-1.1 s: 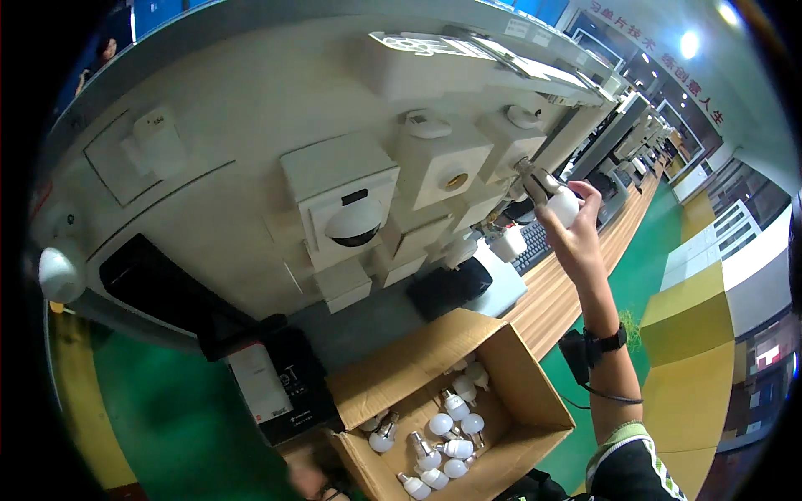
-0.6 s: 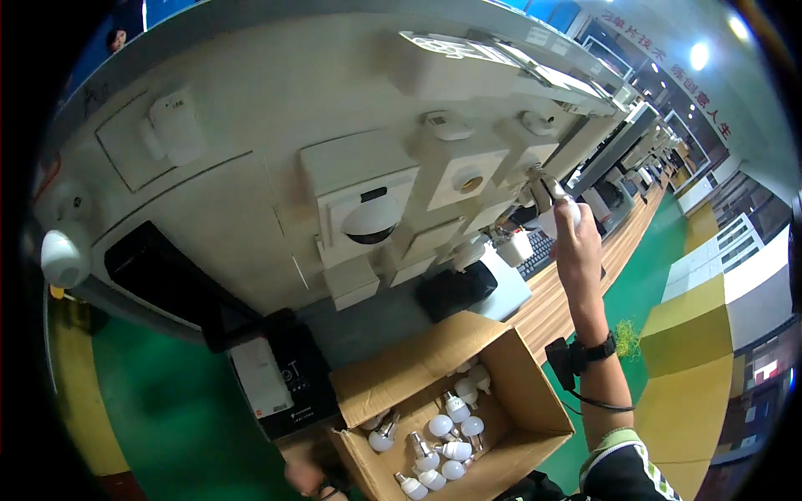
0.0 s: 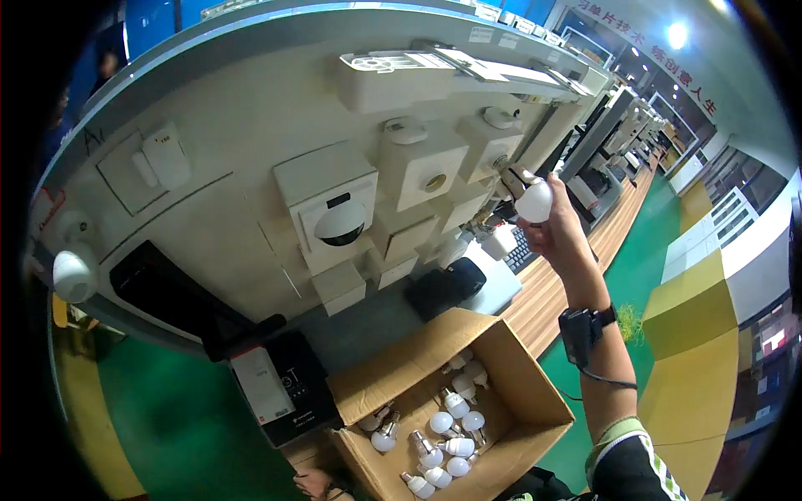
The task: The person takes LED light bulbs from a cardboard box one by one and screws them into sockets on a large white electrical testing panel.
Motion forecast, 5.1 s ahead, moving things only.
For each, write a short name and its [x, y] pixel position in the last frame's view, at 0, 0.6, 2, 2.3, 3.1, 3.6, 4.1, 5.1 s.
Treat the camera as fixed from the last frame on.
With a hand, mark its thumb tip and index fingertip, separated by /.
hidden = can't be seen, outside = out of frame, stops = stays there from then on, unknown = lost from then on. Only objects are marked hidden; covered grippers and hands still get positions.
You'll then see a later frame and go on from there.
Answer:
white LED bulb with silver neck: [531, 199] [532, 194] [531, 199] [522, 199] [525, 198] [500, 190] [495, 200] [510, 198]
left hand: [297, 466]/[297, 471] [309, 467]/[304, 469] [300, 463]/[299, 468] [301, 462]/[299, 468] [300, 465]/[299, 471] [270, 485]/[271, 483] [426, 403]/[425, 393] [483, 187]/[494, 195]
right hand: [554, 172]/[525, 200] [512, 198]/[534, 175] [537, 168]/[519, 173] [507, 201]/[530, 177] [531, 169]/[524, 174] [506, 165]/[494, 171] [506, 172]/[492, 179] [529, 222]/[543, 177]

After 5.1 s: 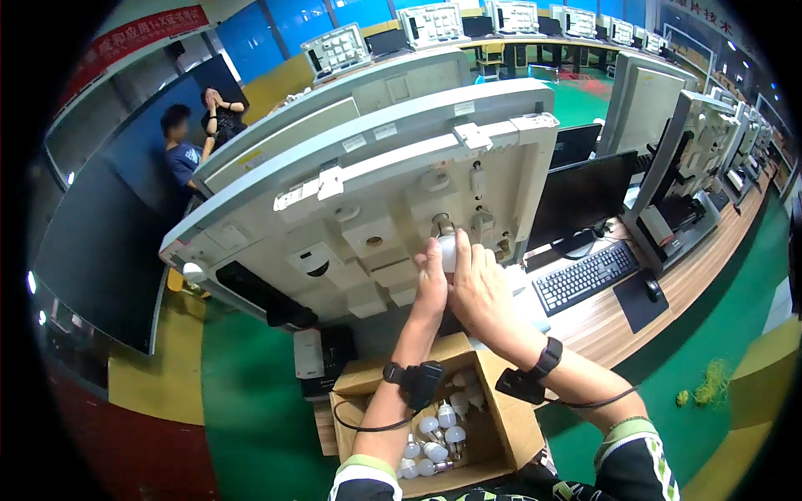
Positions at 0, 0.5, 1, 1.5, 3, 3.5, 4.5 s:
white LED bulb with silver neck: [446, 249] [445, 249] [457, 254] [452, 256] [447, 256] [475, 252] [470, 254]
left hand: [427, 240]/[452, 244] [434, 222]/[471, 220] [435, 227]/[459, 225] [437, 222]/[453, 232] [427, 231]/[460, 241] [462, 227]/[480, 239] [444, 237]/[482, 229]
right hand: [455, 271]/[465, 232] [446, 277]/[461, 231] [455, 282]/[473, 230] [441, 278]/[473, 240] [448, 260]/[456, 261] [494, 241]/[480, 238] [455, 257]/[487, 243]

